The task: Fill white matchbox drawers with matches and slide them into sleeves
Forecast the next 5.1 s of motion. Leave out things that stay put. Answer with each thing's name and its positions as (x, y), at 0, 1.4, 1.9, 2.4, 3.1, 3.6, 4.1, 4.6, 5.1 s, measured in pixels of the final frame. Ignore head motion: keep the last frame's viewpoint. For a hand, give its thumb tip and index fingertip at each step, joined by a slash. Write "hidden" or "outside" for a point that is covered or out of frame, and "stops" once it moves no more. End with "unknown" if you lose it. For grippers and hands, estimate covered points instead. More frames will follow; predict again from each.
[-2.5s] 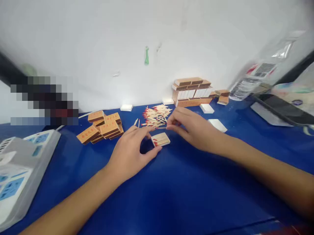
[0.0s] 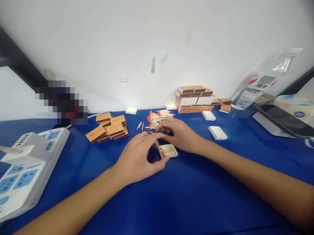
white matchbox drawer: (168, 151) (164, 145) (165, 146) (162, 143) (159, 140) (160, 142) stops
red-tipped match: hidden hidden (167, 127) (159, 134) (158, 137) hidden hidden hidden hidden
red-tipped match: hidden hidden hidden hidden hidden hidden (159, 130) (158, 133) (159, 140)
left hand: (165, 157)/(167, 138) (161, 151)/(160, 134) (163, 153)/(162, 134) (159, 148)/(157, 131) (159, 146)/(155, 130) (157, 147)/(156, 132) (157, 148)/(156, 131) (157, 147)/(156, 131) (159, 149)/(158, 132)
right hand: (158, 134)/(159, 135) (168, 132)/(170, 134) (171, 128)/(174, 129) (168, 134)/(160, 129) (161, 137)/(163, 140) (164, 132)/(165, 135) (165, 131)/(165, 132) (164, 130)/(167, 132) (165, 141)/(167, 143)

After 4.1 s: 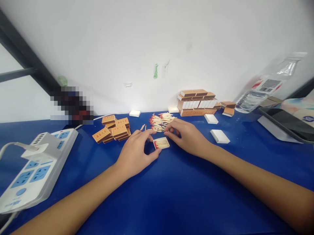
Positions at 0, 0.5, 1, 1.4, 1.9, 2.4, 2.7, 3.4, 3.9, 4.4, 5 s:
white matchbox drawer: (161, 143) (161, 143) (162, 145) (163, 146) (163, 146) (165, 147) (168, 151) (166, 147) stops
red-tipped match: (161, 132) (160, 135) (160, 141) hidden hidden hidden hidden hidden hidden hidden hidden
red-tipped match: hidden hidden hidden hidden hidden hidden hidden (162, 137) (164, 140) (164, 144) (164, 145)
left hand: (158, 149)/(157, 133) (158, 149)/(157, 133) (160, 150)/(159, 134) (160, 151)/(160, 134) (161, 151)/(161, 134) (163, 154)/(162, 136) (166, 158)/(166, 138) (163, 154)/(162, 135) stops
right hand: (166, 134)/(167, 134) (166, 132)/(168, 134) (166, 142)/(168, 145) (166, 143)/(169, 146) (165, 145)/(169, 146) (164, 145)/(167, 147) (163, 138)/(164, 138) (167, 136)/(170, 139) (170, 137)/(174, 140) (169, 141)/(173, 144) (170, 145)/(173, 147)

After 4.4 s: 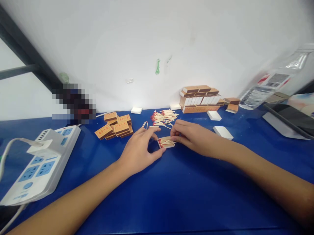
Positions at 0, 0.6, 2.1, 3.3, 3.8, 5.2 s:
red-tipped match: hidden hidden hidden (167, 134) (171, 128) hidden
right hand: (172, 137)/(176, 141) (172, 141)/(175, 144) (173, 140)/(176, 144) (171, 134)/(166, 132) (170, 130)/(170, 132) (174, 126)/(176, 128)

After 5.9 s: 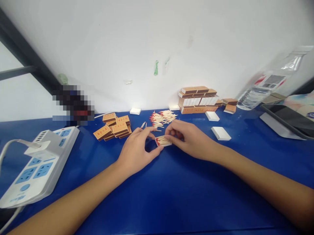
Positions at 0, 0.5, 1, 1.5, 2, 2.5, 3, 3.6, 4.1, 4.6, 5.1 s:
red-tipped match: (156, 131) (157, 131) (164, 129) (161, 139) hidden hidden hidden hidden hidden hidden hidden
left hand: (161, 146)/(159, 130) (158, 145)/(157, 131) (158, 145)/(158, 130) (160, 146)/(160, 131) (162, 149)/(163, 133) (163, 148)/(163, 131) (162, 146)/(161, 132) (162, 148)/(162, 134) (159, 145)/(159, 131) (159, 144)/(162, 137) (159, 143)/(161, 136)
right hand: (167, 137)/(168, 139) (161, 130)/(161, 133) (169, 128)/(172, 131) (166, 138)/(169, 141) (165, 145)/(160, 150) (170, 140)/(165, 144) (178, 127)/(171, 128) (171, 130)/(166, 131) (168, 143)/(168, 139) (167, 145)/(167, 139) (166, 145)/(166, 140)

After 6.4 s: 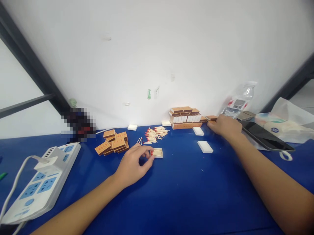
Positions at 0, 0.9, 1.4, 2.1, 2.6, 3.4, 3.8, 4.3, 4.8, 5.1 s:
white matchbox drawer: (157, 153) (158, 151) (158, 151) (163, 146) (163, 143) (161, 139) hidden hidden hidden hidden
brown matchbox sleeve: (212, 123) (154, 151) (149, 145) (150, 146) (152, 144) (153, 142) (153, 141) (143, 133) (109, 133) (109, 133)
left hand: (152, 156)/(155, 151) (154, 158)/(154, 147) (149, 151)/(147, 140) (148, 151)/(148, 141) (148, 148)/(149, 140) (149, 148)/(148, 138) (150, 148)/(148, 138) (140, 139)/(140, 129) (120, 135)/(116, 130) (123, 131)/(120, 125)
right hand: (210, 123)/(218, 122) (162, 157)/(162, 150) (163, 156)/(164, 150) (168, 151)/(166, 143) (167, 145)/(167, 141) (161, 144)/(159, 133) (159, 147)/(156, 131) (164, 138)/(161, 135) (163, 139)/(162, 139) (163, 140)/(162, 142)

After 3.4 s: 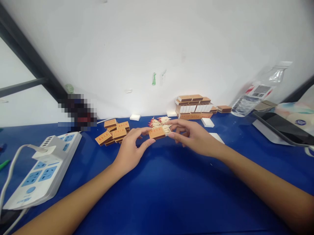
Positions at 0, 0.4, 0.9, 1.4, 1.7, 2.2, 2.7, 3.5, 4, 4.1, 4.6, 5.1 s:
brown matchbox sleeve: (157, 133) (157, 132) (146, 123) (109, 123) stops
white matchbox drawer: (208, 122) (208, 122) (208, 122) (208, 122) (208, 122) (204, 122) (201, 122) (159, 150) (156, 153) stops
left hand: (153, 139)/(152, 129) (154, 140)/(152, 128) (143, 129)/(142, 119) (121, 125)/(117, 120) (124, 120)/(121, 114) (157, 147)/(156, 147) (157, 149)/(156, 148) (161, 162)/(158, 139) (158, 160)/(157, 148) (157, 160)/(155, 147) (157, 159)/(150, 151) (155, 160)/(150, 152)
right hand: (166, 135)/(163, 124) (164, 138)/(160, 121) (170, 129)/(166, 126) (168, 130)/(167, 131) (168, 132)/(167, 134) (182, 126)/(185, 124) (201, 121)/(204, 122) (165, 154)/(166, 157) (171, 130)/(172, 131) (170, 128)/(171, 127) (165, 121)/(166, 123) (164, 122)/(167, 122)

